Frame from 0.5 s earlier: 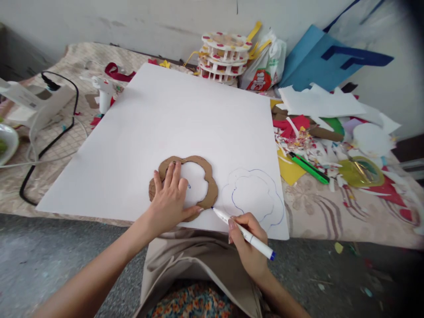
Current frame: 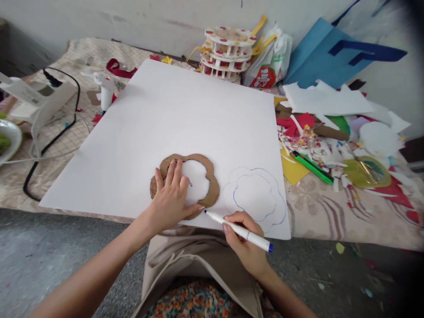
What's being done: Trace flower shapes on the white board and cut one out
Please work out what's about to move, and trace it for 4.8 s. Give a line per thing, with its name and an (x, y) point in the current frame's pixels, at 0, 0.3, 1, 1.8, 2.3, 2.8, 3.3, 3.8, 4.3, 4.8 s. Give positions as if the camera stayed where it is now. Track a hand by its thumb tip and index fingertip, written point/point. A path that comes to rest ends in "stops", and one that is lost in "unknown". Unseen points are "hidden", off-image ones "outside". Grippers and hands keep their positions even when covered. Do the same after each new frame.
white marker with blue end: (238, 230) (236, 227) (255, 218) (237, 219) (201, 248) (186, 251) (176, 252) (167, 250) (177, 260) (208, 257)
left hand: (202, 205)/(188, 191) (202, 205)/(188, 191) (200, 205)/(187, 192) (199, 202)/(185, 190) (199, 203)/(188, 179) stops
right hand: (224, 226)/(225, 226) (223, 223)/(223, 223) (241, 213)/(241, 212) (226, 221)/(222, 217) (190, 250)/(182, 240) (176, 250)/(169, 236) (163, 249)/(160, 230) (157, 246)/(159, 223) (166, 260)/(166, 237) (200, 256)/(189, 246)

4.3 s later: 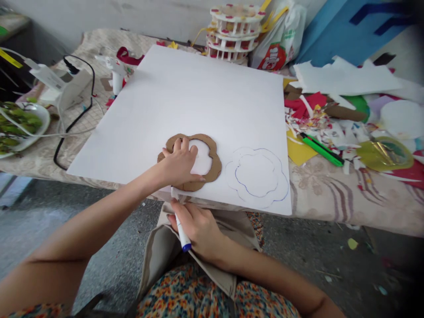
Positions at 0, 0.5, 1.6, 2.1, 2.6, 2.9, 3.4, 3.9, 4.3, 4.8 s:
white marker with blue end: (180, 221) (207, 217) (250, 176) (218, 125) (152, 129) (146, 149) (145, 157) (138, 160) (128, 159) (138, 147)
left hand: (203, 177)/(194, 156) (202, 177)/(193, 156) (202, 178)/(192, 156) (203, 179)/(194, 156) (212, 167)/(195, 152) (210, 167)/(196, 151) (209, 167)/(197, 153) (210, 168)/(194, 146) (210, 166)/(198, 152) (210, 167)/(197, 160)
right hand: (169, 219)/(170, 202) (199, 216)/(189, 207) (241, 177)/(232, 174) (207, 126)/(207, 128) (151, 138)/(149, 139) (147, 156)/(149, 158) (148, 163)/(150, 166) (144, 165)/(144, 165) (134, 163)/(133, 161) (137, 151)/(140, 151)

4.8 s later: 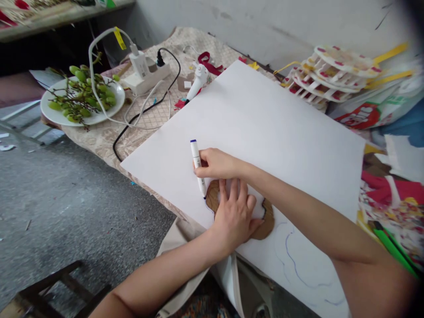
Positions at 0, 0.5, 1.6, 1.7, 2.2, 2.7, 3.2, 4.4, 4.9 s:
white marker with blue end: (198, 168) (208, 158) (222, 149) (223, 149) (234, 141) (256, 142) (270, 152) (281, 160) (282, 160)
right hand: (197, 173)/(198, 172) (205, 160)/(207, 161) (218, 151)/(220, 152) (219, 149)/(221, 151) (230, 141)/(233, 142) (251, 143)/(254, 144) (264, 151)/(266, 153) (276, 159)/(275, 161) (276, 159)/(276, 161)

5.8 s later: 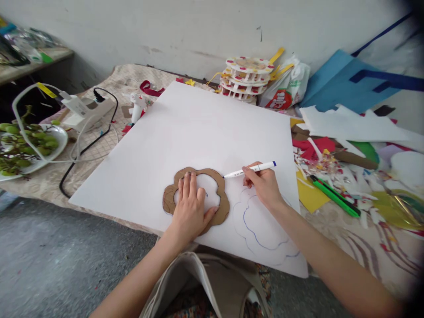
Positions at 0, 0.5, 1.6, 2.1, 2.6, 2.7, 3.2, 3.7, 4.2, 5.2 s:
white marker with blue end: (250, 170) (266, 174) (225, 188) (229, 184) (227, 169) (226, 166) (221, 164) (223, 163) (219, 163) (220, 173)
left hand: (215, 205)/(205, 200) (215, 205)/(204, 200) (190, 215)/(193, 180) (190, 221)/(194, 177) (190, 227)/(197, 178) (190, 227)/(197, 180) (189, 226)/(191, 196) (189, 226)/(188, 201) stops
right hand: (243, 168)/(246, 173) (257, 172)/(255, 169) (216, 210)/(214, 191) (223, 190)/(215, 173) (218, 169)/(220, 170) (218, 167)/(220, 168) (213, 167)/(214, 167) (217, 162)/(217, 167) (212, 162)/(214, 166) (212, 175)/(211, 176)

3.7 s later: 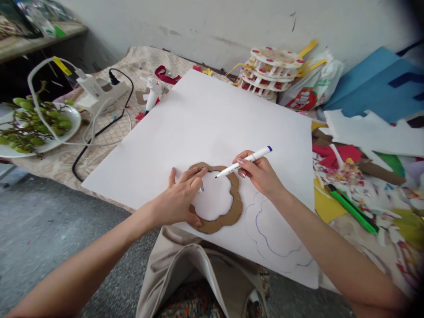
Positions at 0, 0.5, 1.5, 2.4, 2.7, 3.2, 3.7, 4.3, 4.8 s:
white marker with blue end: (243, 163) (238, 161) (238, 173) (252, 187) (254, 195) (264, 188) (254, 167) (241, 166) (250, 159)
right hand: (237, 161)/(236, 165) (231, 160)/(231, 165) (229, 174)/(228, 175) (242, 183)/(243, 189) (243, 188)/(246, 196) (250, 185)/(250, 186) (245, 169)/(247, 174) (236, 167)/(238, 172) (241, 159)/(241, 162)

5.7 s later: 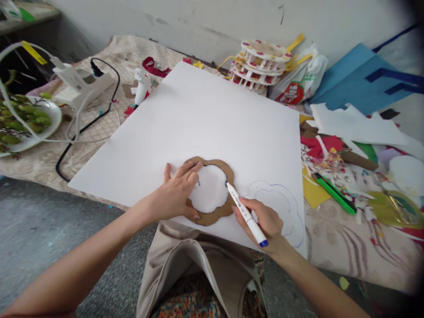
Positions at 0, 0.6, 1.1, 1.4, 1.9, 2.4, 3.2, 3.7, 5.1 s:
white marker with blue end: (246, 214) (240, 216) (237, 218) (239, 217) (245, 215) (254, 203) (256, 163) (249, 156) (223, 158)
right hand: (239, 209)/(237, 201) (234, 211)/(227, 202) (231, 214)/(225, 205) (233, 212)/(227, 204) (238, 210)/(234, 205) (242, 200)/(237, 191) (246, 162)/(246, 163) (239, 158)/(241, 160) (216, 162)/(223, 164)

